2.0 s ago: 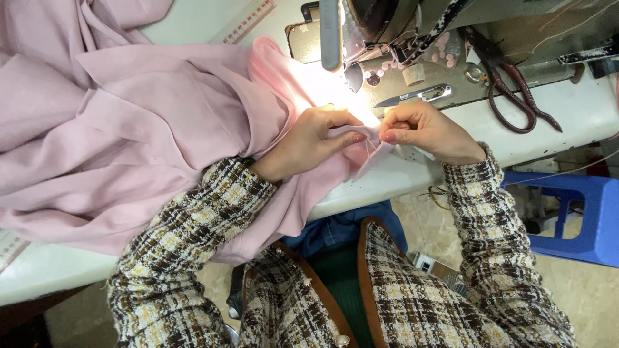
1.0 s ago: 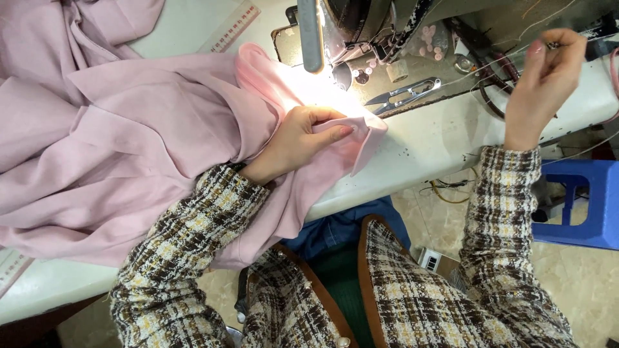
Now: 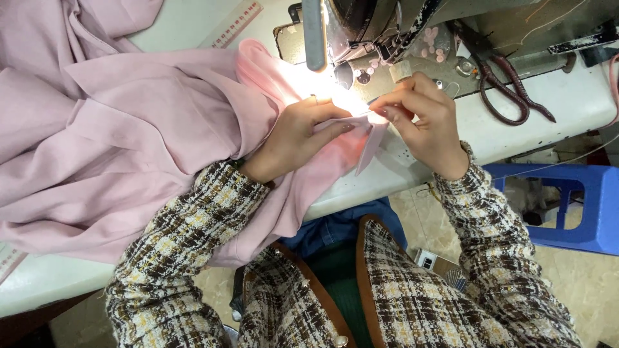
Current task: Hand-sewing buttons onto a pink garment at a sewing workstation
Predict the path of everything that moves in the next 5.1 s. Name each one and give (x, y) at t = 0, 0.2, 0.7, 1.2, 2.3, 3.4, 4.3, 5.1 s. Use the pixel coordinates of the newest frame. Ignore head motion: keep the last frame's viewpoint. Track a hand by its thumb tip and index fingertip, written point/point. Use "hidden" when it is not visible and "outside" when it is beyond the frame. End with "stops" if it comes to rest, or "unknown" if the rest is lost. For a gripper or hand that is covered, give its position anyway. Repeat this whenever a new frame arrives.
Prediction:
pink garment: (166, 126) (165, 125) (167, 125) (167, 124) (159, 125) (161, 124) (153, 122) (154, 123)
sewing needle with white thread: (371, 110) (366, 113) (365, 111) (365, 112) (355, 126) (356, 120) (346, 105) (341, 109)
left hand: (348, 123)/(353, 119) (349, 125)/(354, 120) (350, 126)/(356, 120) (350, 128)/(357, 122) (331, 137)/(338, 133) (341, 138)/(348, 134) (326, 122)/(328, 121) (326, 117)/(323, 120)
right hand: (377, 104)/(375, 107) (371, 109)/(371, 110) (367, 107)/(367, 109) (360, 113)/(360, 120) (365, 123)/(362, 125) (357, 116)/(358, 120) (337, 104)/(338, 110) (342, 113)/(349, 106)

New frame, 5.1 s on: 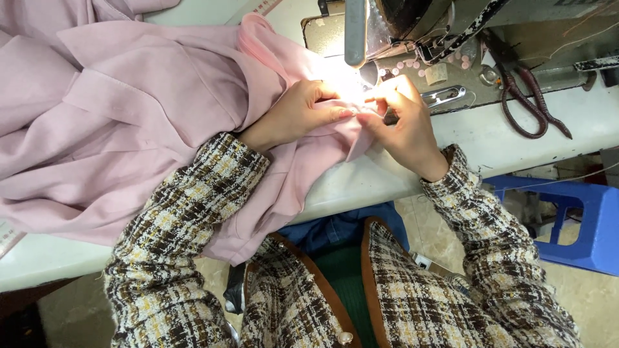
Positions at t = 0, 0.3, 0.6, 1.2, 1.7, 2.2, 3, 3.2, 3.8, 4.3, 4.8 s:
sewing needle with white thread: (363, 106) (366, 105) (376, 105) (369, 120) (373, 99) (378, 99) (365, 123) (366, 122) (365, 124) (371, 116) (359, 103)
left hand: (346, 113)/(341, 116) (344, 113)/(340, 113) (346, 115)/(351, 115) (349, 129)/(340, 126) (347, 109)/(344, 108) (347, 100)/(350, 109) (356, 115)/(338, 121) (357, 117)/(338, 122) (352, 120)/(343, 122) (353, 130)/(357, 129) (352, 130)/(358, 127)
right hand: (364, 110)/(370, 104) (360, 110)/(376, 115) (381, 115)/(376, 116) (369, 129)/(370, 131) (386, 96)/(378, 101) (379, 101)/(381, 101) (383, 119)/(372, 121) (383, 118)/(373, 120) (382, 118)/(371, 120) (373, 121)/(371, 122) (363, 109)/(359, 98)

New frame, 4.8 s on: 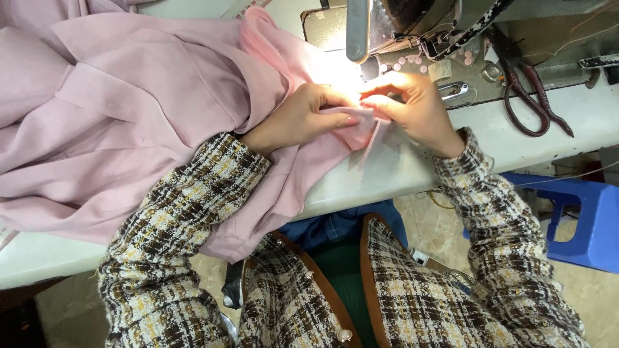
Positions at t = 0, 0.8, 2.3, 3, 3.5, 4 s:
sewing needle with white thread: (362, 99) hidden (554, 92) (370, 122) (367, 123) (376, 106)
left hand: (354, 126)/(361, 123) (358, 113)/(333, 128) (358, 106)/(316, 114) (349, 114)/(344, 116) (354, 114)/(348, 116) (355, 118)/(355, 119)
right hand: (366, 105)/(361, 93) (499, 113)/(504, 104) (565, 103)/(612, 84) (373, 129)/(371, 122) (364, 136)/(367, 122) (357, 130)/(382, 105)

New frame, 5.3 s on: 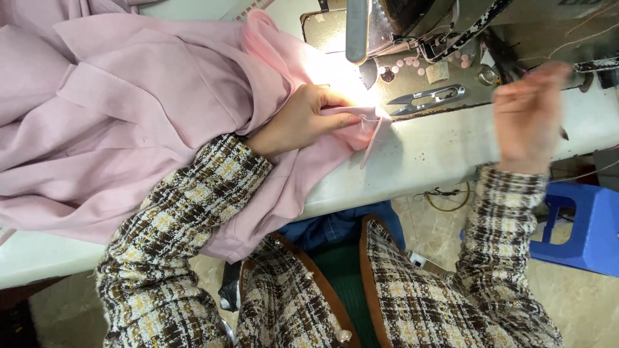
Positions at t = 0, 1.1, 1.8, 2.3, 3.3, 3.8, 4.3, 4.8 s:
sewing needle with white thread: (498, 89) (510, 65) (550, 53) (432, 103) (373, 112) (372, 110) (384, 108) (368, 120)
left hand: (361, 119)/(345, 130) (358, 122)/(357, 127) (358, 118)/(353, 128) (354, 123)/(345, 125) (344, 115)/(340, 122) (346, 113)/(341, 123) (346, 109)/(356, 116) (347, 97)/(345, 107)
right hand: (553, 74)/(550, 71) (514, 58)/(514, 62) (557, 60)/(558, 57) (439, 106)/(427, 97) (375, 116)/(377, 110) (376, 112)/(378, 111) (385, 108)/(386, 106) (376, 123)/(371, 126)

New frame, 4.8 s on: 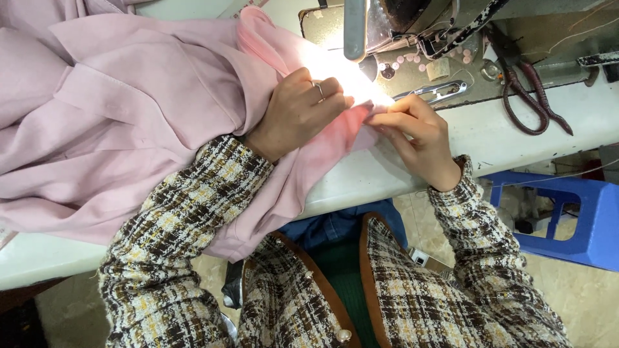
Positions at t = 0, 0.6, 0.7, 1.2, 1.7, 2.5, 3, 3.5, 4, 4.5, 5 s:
silver thread snips: (431, 93) (431, 93) (431, 93) (431, 93) (431, 93) (431, 93) (431, 93) (436, 94) (451, 92) (533, 110) (388, 112)
sewing needle with white thread: (369, 116) (366, 111) (367, 110) (373, 112) (367, 102) (367, 111) (443, 87) stops
left hand: (347, 93)/(346, 103) (343, 102)/(340, 118) (340, 96)/(340, 111) (339, 92)/(343, 95) (351, 99)/(349, 95) (354, 107)/(343, 94) (355, 107)/(346, 91) (353, 105)/(350, 86) (354, 105)/(355, 88) (354, 104)/(353, 89) (354, 105)/(352, 83)
right hand: (377, 120)/(373, 123) (377, 109)/(371, 109) (376, 108)/(370, 109) (383, 111)/(377, 111) (373, 122)/(372, 107) (368, 122)/(361, 116) (445, 90)/(439, 87) (443, 104)/(443, 93) (451, 101)/(459, 91) (556, 108)/(553, 105) (381, 125)/(392, 119)

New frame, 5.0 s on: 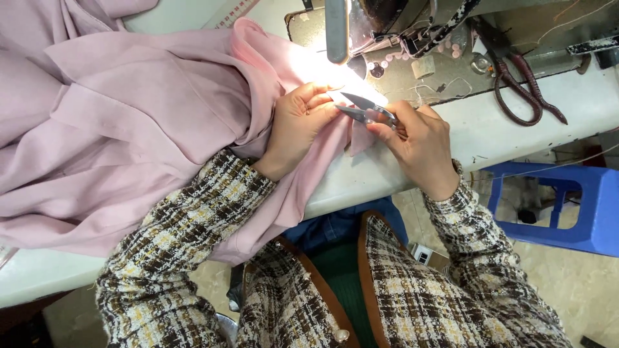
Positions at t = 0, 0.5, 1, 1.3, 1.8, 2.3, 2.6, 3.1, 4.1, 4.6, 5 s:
silver thread snips: (374, 113) (374, 110) (375, 111) (391, 108) (419, 140) stops
left hand: (343, 107)/(341, 85) (343, 104)/(341, 83) (342, 105)/(340, 84) (342, 102)/(339, 82) (343, 97)/(333, 105) (337, 96)/(321, 110) (337, 93)/(309, 109) (343, 96)/(329, 110) (339, 98)/(321, 113) (337, 102)/(328, 110) (345, 109)/(335, 108)
right hand: (371, 125)/(382, 118) (371, 123)/(389, 121) (373, 122)/(389, 123) (393, 121)/(400, 122) (425, 110)/(431, 114) (447, 73)/(428, 56) (444, 69)/(435, 65) (435, 72)/(443, 82) outside unknown

